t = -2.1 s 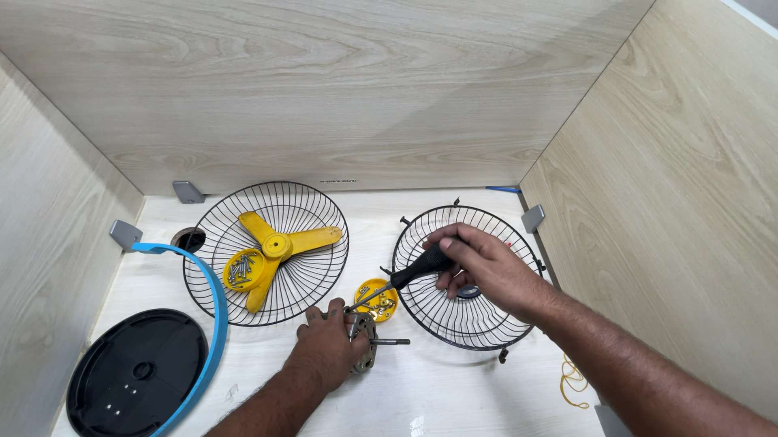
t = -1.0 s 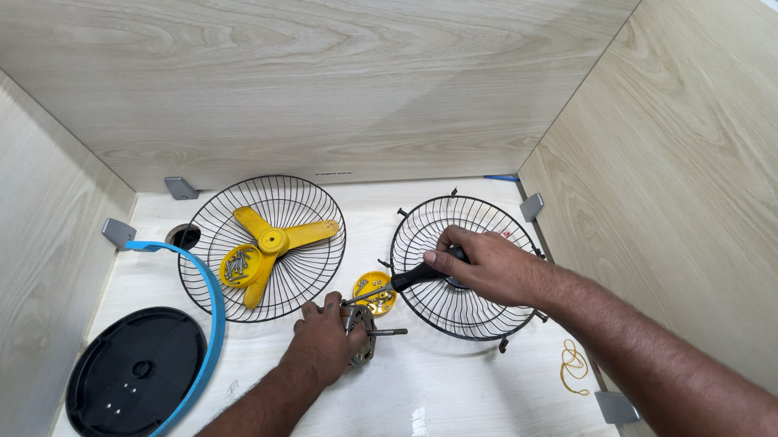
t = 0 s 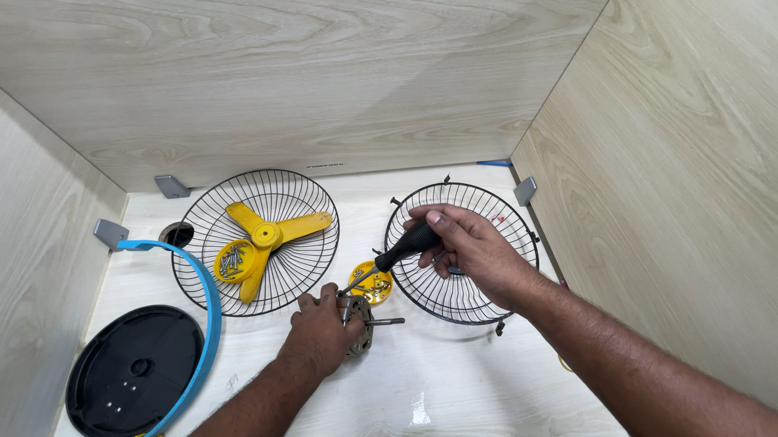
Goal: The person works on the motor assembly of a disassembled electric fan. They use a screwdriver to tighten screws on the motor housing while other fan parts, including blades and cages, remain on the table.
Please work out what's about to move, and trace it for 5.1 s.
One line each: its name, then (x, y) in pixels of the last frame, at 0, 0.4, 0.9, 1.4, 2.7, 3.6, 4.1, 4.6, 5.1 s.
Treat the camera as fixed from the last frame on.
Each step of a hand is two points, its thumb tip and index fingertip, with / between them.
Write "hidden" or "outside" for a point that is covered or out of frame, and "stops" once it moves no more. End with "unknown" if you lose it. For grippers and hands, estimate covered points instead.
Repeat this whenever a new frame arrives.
left hand: (363, 318)/(330, 295) (360, 317)/(330, 304) (360, 317)/(332, 307) (360, 316)/(329, 303) (359, 316)/(332, 306) (358, 314)/(330, 307) (356, 316)/(328, 308) (357, 319)/(333, 313) (358, 320)/(333, 315)
right hand: (434, 211)/(411, 216) (423, 234)/(414, 221) (419, 253)/(423, 237) (436, 221)/(422, 195) (431, 237)/(424, 225) (424, 261)/(434, 251) (421, 257)/(436, 255) (422, 250)/(443, 261) (418, 240)/(413, 226)

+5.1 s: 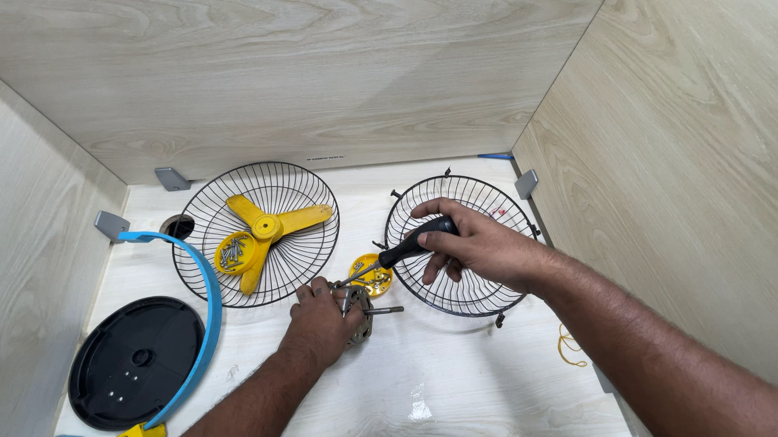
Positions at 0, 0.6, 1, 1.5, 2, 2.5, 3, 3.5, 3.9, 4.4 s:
left hand: (361, 313)/(336, 309) (361, 311)/(337, 308) (361, 310)/(335, 304) (359, 307)/(328, 281) (359, 304)/(331, 289) stops
right hand: (422, 232)/(417, 219) (424, 233)/(420, 221) (424, 245)/(431, 241) (433, 247)/(436, 226) (429, 251)/(431, 224) (415, 231)/(420, 209) (425, 203)/(396, 227) (434, 200)/(398, 208) (451, 206)/(415, 201) (451, 200)/(414, 199)

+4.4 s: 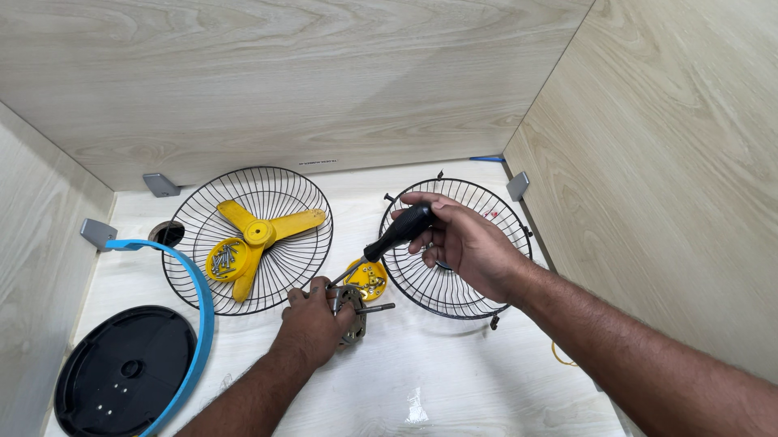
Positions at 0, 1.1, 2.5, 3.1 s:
right hand: (443, 203)/(407, 202) (449, 206)/(409, 212) (455, 213)/(415, 210) (455, 212)/(418, 215)

